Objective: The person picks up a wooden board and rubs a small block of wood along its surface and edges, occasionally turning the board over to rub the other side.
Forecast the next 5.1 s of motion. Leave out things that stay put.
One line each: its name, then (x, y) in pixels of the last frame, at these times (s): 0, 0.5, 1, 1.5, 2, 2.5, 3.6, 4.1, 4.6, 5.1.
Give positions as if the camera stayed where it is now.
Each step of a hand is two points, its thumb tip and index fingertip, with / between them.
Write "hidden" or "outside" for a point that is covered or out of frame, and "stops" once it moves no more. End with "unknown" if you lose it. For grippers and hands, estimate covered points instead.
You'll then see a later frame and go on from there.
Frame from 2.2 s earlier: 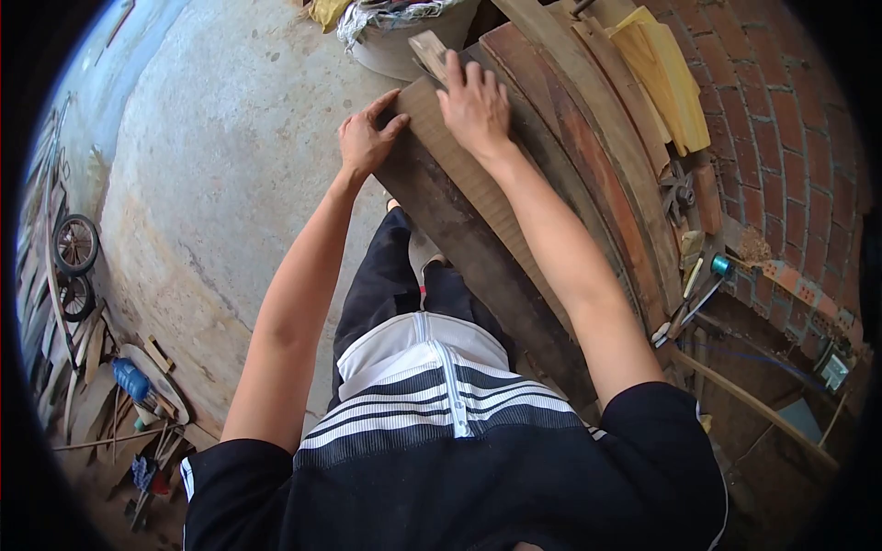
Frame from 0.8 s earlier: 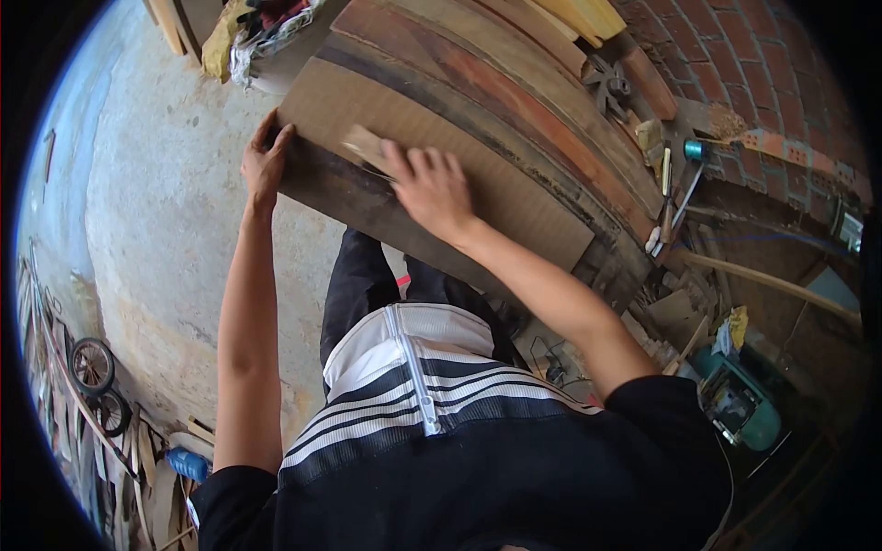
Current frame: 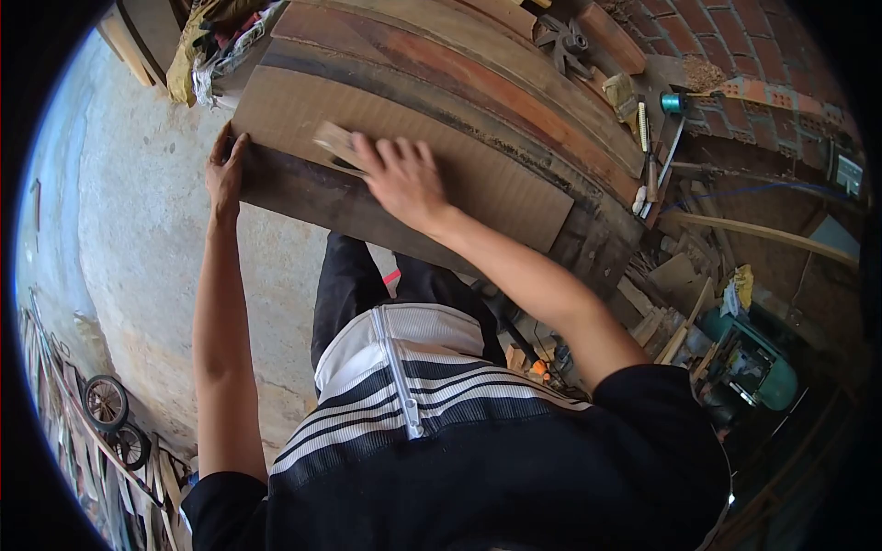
thin light-brown wooden board: (405, 143) (408, 150) (402, 161) (377, 137) (361, 144) (353, 156) (370, 135) (391, 136) (389, 137) (395, 144)
small wooden sanding block: (350, 149) (552, 220) (389, 128) (509, 183) (337, 107) (253, 79) (440, 176) (266, 120) (494, 196) (472, 177)
right hand: (375, 181)/(366, 136) (556, 242)/(560, 209) (419, 158)/(410, 119) (522, 207)/(520, 168) (362, 133)/(343, 96) (277, 102)/(260, 68) (454, 204)/(439, 166) (297, 144)/(278, 109) (502, 224)/(502, 188) (482, 210)/(484, 171)

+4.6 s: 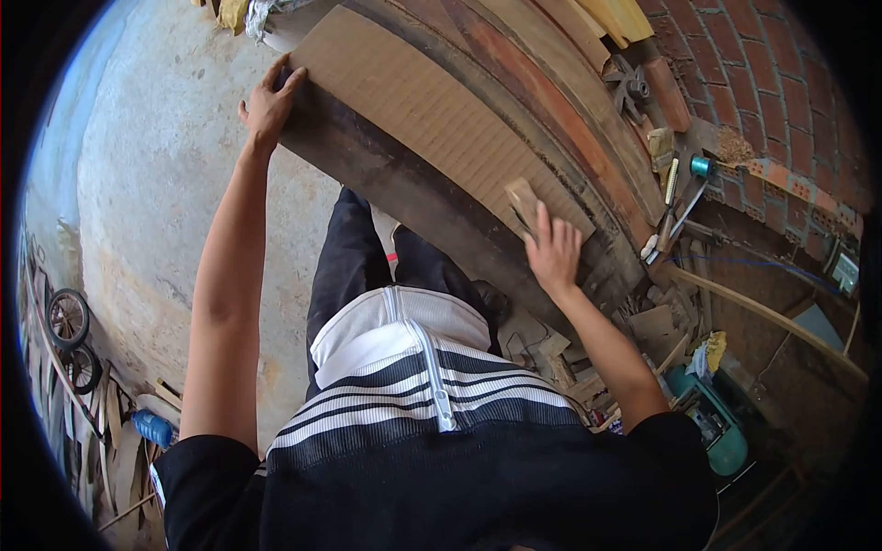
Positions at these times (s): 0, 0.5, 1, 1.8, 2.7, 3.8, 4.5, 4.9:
thin light-brown wooden board: (444, 121) (445, 130) (448, 134) (449, 137) (466, 150) (473, 153) (458, 170) (460, 156)
small wooden sanding block: (528, 208) (514, 184) (442, 95) (457, 96) (402, 95) (608, 270) stops
left hand: (303, 70)/(288, 56) (302, 68)/(289, 54) (303, 68)/(289, 54) (301, 68)/(288, 53) (303, 66)/(291, 50) (298, 49)/(293, 47) (277, 51)/(294, 46) (289, 43)/(294, 32)
right hand: (528, 236)/(540, 202) (515, 218)/(531, 182) (453, 133)/(467, 94) (472, 135)/(482, 95) (418, 130)/(430, 90) (595, 246)/(585, 247) (578, 259)/(580, 247) (572, 252)/(590, 243)

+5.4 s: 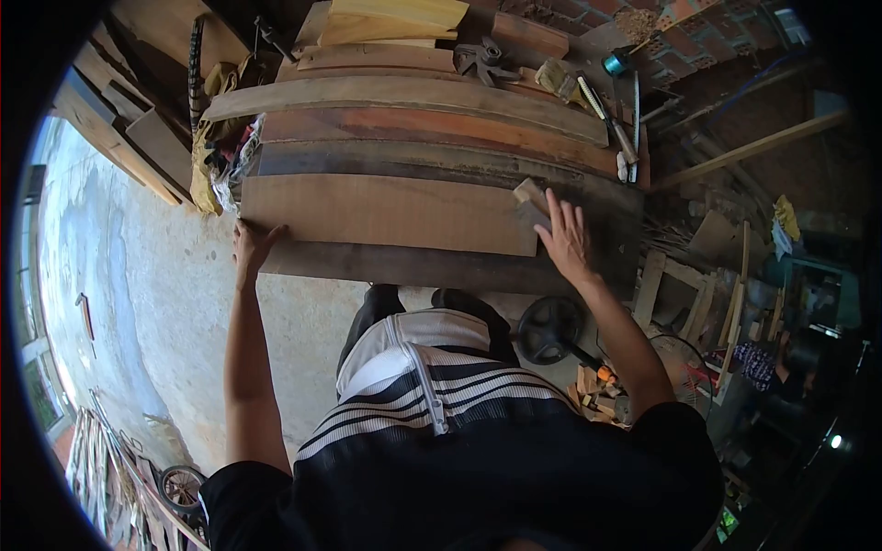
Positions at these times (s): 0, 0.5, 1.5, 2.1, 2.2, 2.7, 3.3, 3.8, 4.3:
thin light-brown wooden board: (391, 212) (377, 211) (364, 206) (362, 197) (362, 196) (361, 203) (350, 203) (345, 196) (339, 189)
small wooden sanding block: (540, 207) (343, 189) (360, 189) (313, 227) (342, 229) (394, 230) (368, 230) (299, 226) (243, 202)
right hand: (542, 224)/(556, 190) (362, 206)/(345, 175) (378, 203)/(358, 177) (340, 237)/(314, 215) (367, 240)/(342, 217) (410, 243)/(386, 220) (383, 246)/(355, 221) (313, 239)/(286, 216) (257, 211)/(237, 191)

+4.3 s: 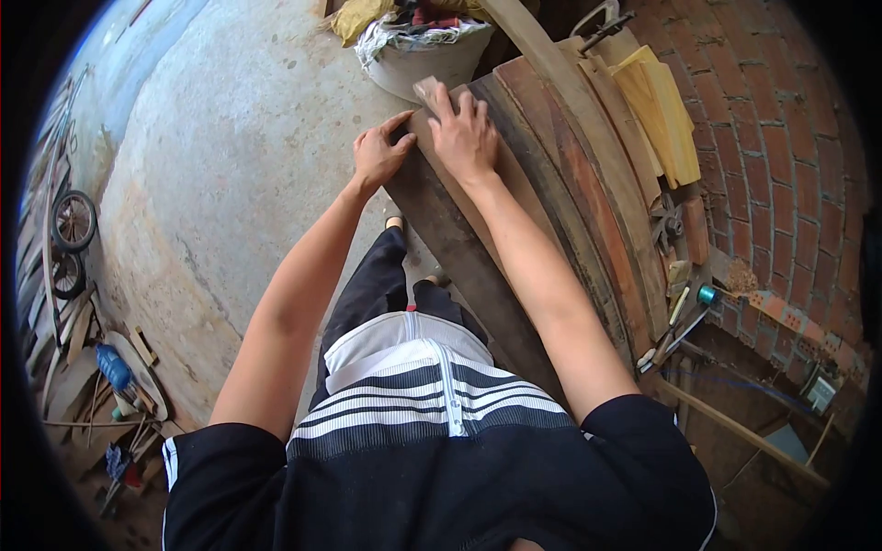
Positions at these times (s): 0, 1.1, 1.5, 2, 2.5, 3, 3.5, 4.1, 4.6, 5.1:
thin light-brown wooden board: (515, 196) (499, 202) (521, 214) (526, 225) (514, 237) (536, 266) (542, 252) (511, 228) (523, 218) (537, 237)
small wooden sanding block: (436, 101) (522, 181) (480, 146) (439, 101) (598, 327) (600, 369) stops
left hand: (413, 137)/(410, 112) (432, 143)/(421, 111) (433, 144)/(421, 112) (421, 143)/(420, 114) (420, 141)/(418, 111) (423, 133)/(415, 116) (397, 114)/(409, 105) (405, 63)/(412, 62) (435, 44)/(439, 52) (432, 19)/(457, 34)
right hand: (440, 125)/(450, 91) (519, 202)/(532, 167) (486, 172)/(497, 135) (445, 127)/(460, 97) (592, 331)/(618, 328) (574, 358)/(590, 364) (605, 368)/(607, 357) (593, 364)/(585, 356) (579, 355)/(570, 332) (597, 372)/(587, 346)

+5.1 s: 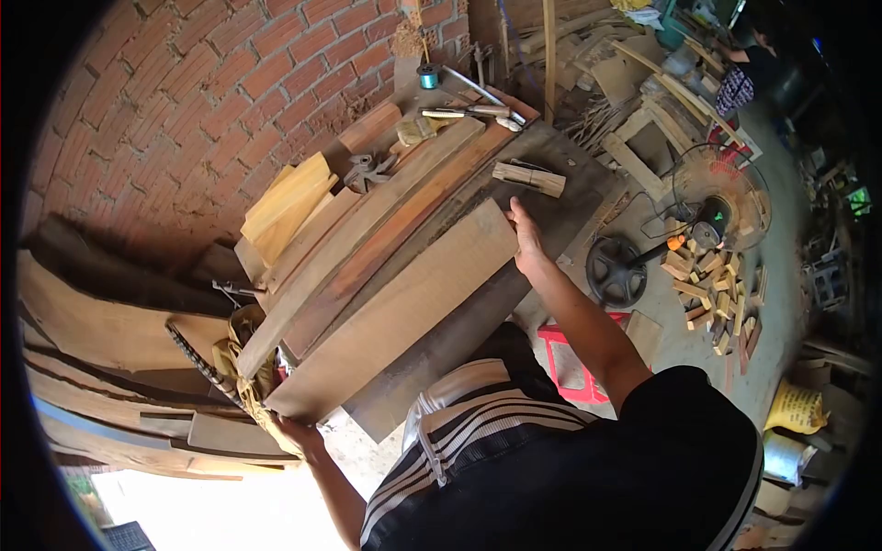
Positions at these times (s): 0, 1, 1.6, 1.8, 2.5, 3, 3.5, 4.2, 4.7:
thin light-brown wooden board: (400, 311) (397, 330) (415, 323) (405, 332) (398, 323) (406, 317) (408, 318) (415, 310) (426, 292)
left hand: (271, 411)/(279, 390) (284, 422)/(295, 403) (287, 433)/(302, 406) (298, 430)/(307, 412) (295, 417)/(300, 401) (310, 409)/(315, 402) (315, 411)/(310, 401) (303, 414)/(310, 408) (314, 377)/(319, 381)
right hand: (514, 200)/(496, 216) (520, 192)/(504, 202) (506, 200)/(507, 203) (504, 205)/(503, 203) (499, 198)/(502, 200) (494, 202)/(492, 208) (491, 204)/(493, 206) (498, 203)/(491, 208) (514, 178)/(508, 181)

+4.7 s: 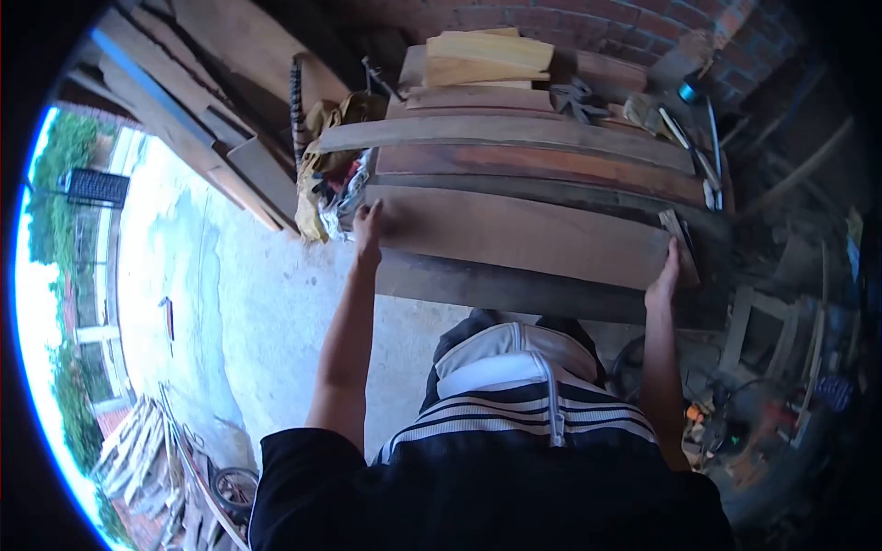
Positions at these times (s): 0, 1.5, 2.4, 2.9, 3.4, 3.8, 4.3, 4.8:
thin light-brown wooden board: (524, 234) (525, 245) (530, 240) (530, 240) (530, 240) (530, 240) (499, 239) (488, 233)
small wooden sanding block: (681, 244) (680, 235) (583, 235) (565, 232) (571, 252) (607, 250) (634, 238) (387, 205)
left hand: (374, 201)/(375, 206) (424, 258)/(387, 233) (498, 261)/(477, 210) (556, 213)/(546, 205) (553, 238)/(559, 240) (510, 256)/(501, 247) (417, 256)/(369, 242) (417, 255)/(370, 241)
right hand: (673, 239)/(665, 234) (670, 247)/(698, 234) (575, 250)/(591, 221) (573, 252)/(583, 223) (586, 269)/(587, 238) (620, 267)/(622, 238) (645, 254)/(646, 223) (405, 217)/(400, 195)

